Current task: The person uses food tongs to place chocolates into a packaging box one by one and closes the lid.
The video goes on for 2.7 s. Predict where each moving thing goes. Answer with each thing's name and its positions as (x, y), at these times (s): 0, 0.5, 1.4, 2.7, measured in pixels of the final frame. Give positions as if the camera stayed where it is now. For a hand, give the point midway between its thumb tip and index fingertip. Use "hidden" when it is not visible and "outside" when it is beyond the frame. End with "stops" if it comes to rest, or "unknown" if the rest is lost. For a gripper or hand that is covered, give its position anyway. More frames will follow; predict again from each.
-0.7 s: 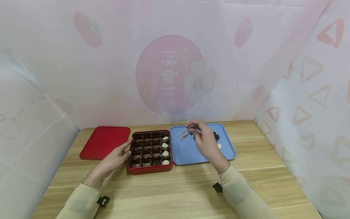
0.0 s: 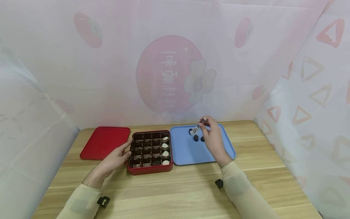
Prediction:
small metal food tongs: (197, 127) (200, 129) (197, 135) (179, 135)
dark chocolate piece: (196, 138) (196, 138) (194, 144) (171, 142)
right hand: (194, 122) (194, 124) (194, 126) (177, 128)

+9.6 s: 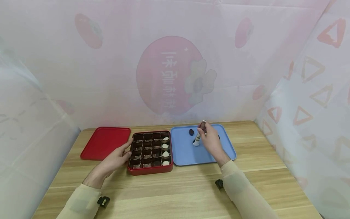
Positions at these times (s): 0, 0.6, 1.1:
small metal food tongs: (199, 134) (197, 136) (191, 132)
dark chocolate piece: (195, 142) (192, 144) (184, 139)
right hand: (194, 129) (192, 130) (186, 126)

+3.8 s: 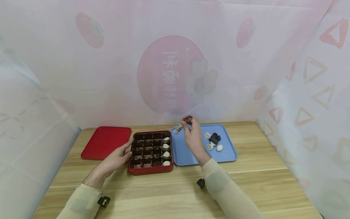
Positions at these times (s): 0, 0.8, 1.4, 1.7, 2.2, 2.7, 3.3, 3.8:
small metal food tongs: (183, 125) (194, 124) (195, 125) (196, 126) (193, 126) (186, 124) (175, 127) (166, 129)
dark chocolate piece: (192, 133) (192, 133) (194, 133) (194, 134) (190, 134) (183, 132) (171, 134) (158, 138)
right hand: (177, 120) (189, 118) (190, 120) (191, 121) (187, 121) (181, 120) (171, 122) (165, 123)

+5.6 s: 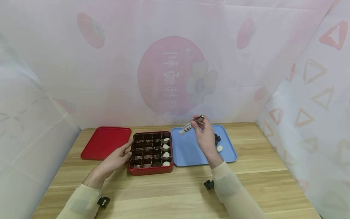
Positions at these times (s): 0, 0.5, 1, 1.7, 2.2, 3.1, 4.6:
small metal food tongs: (190, 125) (202, 125) (212, 127) (213, 130) (205, 129) (175, 139) (177, 138)
white chocolate piece: (207, 136) (207, 136) (207, 136) (207, 136) (199, 136) (166, 147) (147, 165)
right hand: (187, 120) (199, 119) (209, 120) (209, 123) (202, 124) (170, 134) (172, 134)

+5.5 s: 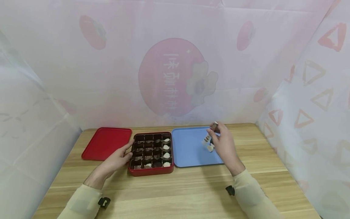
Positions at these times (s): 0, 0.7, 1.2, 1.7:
small metal food tongs: (210, 134) (211, 141) (203, 140) (182, 137)
white chocolate piece: (210, 148) (209, 149) (199, 148) (178, 145)
right hand: (203, 129) (205, 135) (196, 135) (175, 134)

